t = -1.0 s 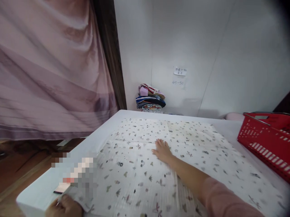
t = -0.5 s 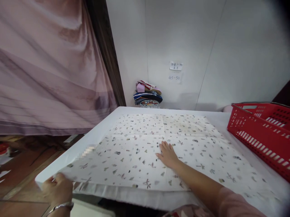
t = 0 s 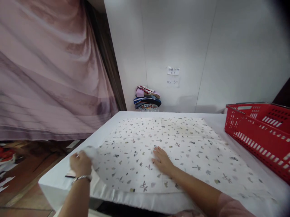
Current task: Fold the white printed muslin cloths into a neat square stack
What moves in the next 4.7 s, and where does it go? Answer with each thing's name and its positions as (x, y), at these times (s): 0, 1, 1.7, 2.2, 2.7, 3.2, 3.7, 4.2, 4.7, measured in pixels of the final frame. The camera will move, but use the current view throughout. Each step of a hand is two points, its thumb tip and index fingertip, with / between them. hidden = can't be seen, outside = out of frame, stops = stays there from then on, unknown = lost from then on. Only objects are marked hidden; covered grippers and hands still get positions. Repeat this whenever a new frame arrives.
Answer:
white printed muslin cloth: (163, 151) (184, 148) (194, 148) (193, 145) (191, 147) (189, 145) (190, 147) (190, 147) (188, 145)
right hand: (153, 159)/(153, 151) (200, 165)/(197, 163) (253, 174)/(252, 172) (253, 154)/(253, 155) (259, 180)/(267, 187) (262, 188)/(270, 192) (264, 189)/(267, 191) (264, 187)/(273, 193) (261, 185)/(276, 194)

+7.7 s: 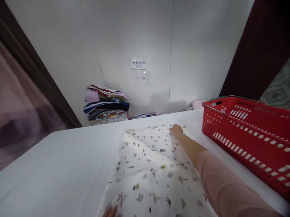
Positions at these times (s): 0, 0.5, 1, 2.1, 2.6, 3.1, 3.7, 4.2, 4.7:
white printed muslin cloth: (154, 172) (159, 171) (161, 169) (163, 167) (162, 167) (164, 188) (165, 200) (161, 202) (161, 192)
right hand: (171, 130)/(172, 129) (184, 123)/(184, 122) (181, 124)/(184, 121) (184, 124)/(184, 120) (185, 129)/(189, 121) (199, 158)/(201, 145) (209, 166)/(210, 154) (205, 157)/(207, 150) (197, 144)/(197, 142)

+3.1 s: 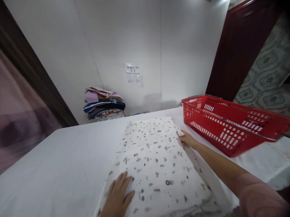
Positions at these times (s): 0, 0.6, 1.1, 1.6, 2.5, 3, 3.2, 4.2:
white printed muslin cloth: (153, 158) (153, 164) (151, 164) (151, 161) (151, 162) (149, 164) (151, 161) (153, 164)
left hand: (129, 192)/(131, 177) (140, 199)/(141, 183) outside/(176, 207) (194, 204)/(192, 201) outside/(201, 204) (204, 211)/(201, 204) (209, 212)/(202, 202) (189, 211)/(191, 205)
right hand: (178, 138)/(181, 131) (184, 143)/(186, 136) (182, 137)/(185, 134) (178, 130)/(179, 129) (192, 147)/(192, 142) (190, 152)/(189, 142) (190, 156)/(188, 142) (200, 168)/(198, 151)

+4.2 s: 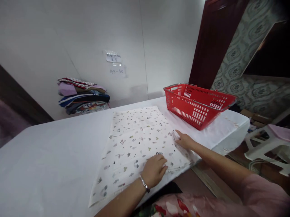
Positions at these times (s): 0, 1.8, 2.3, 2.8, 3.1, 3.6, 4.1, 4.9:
white printed muslin cloth: (138, 143) (133, 148) (93, 152) (104, 101) (108, 103) (120, 134) (120, 138) (121, 137)
right hand: (177, 141)/(176, 130) (161, 121)/(165, 117) (186, 97)/(186, 89) (155, 69)/(155, 67) (161, 93)/(160, 90) (166, 129)/(165, 127) (162, 138)/(161, 138) (133, 151)/(131, 153)

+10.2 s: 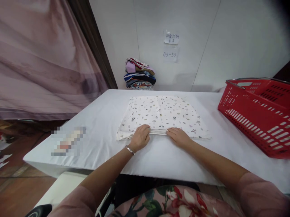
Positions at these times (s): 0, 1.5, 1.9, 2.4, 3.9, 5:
white printed muslin cloth: (161, 115) (161, 116) (161, 116) (161, 115) (160, 116) (156, 118)
left hand: (148, 134)/(151, 134) (150, 138)/(150, 141) (150, 139)/(151, 141) (149, 140)/(150, 142) (158, 139)/(159, 140) (162, 137)/(162, 137)
right hand: (171, 135)/(166, 134) (169, 139)/(168, 141) (167, 139)/(165, 139) (166, 137)/(165, 138) (168, 136)/(165, 136) (176, 136)/(171, 133)

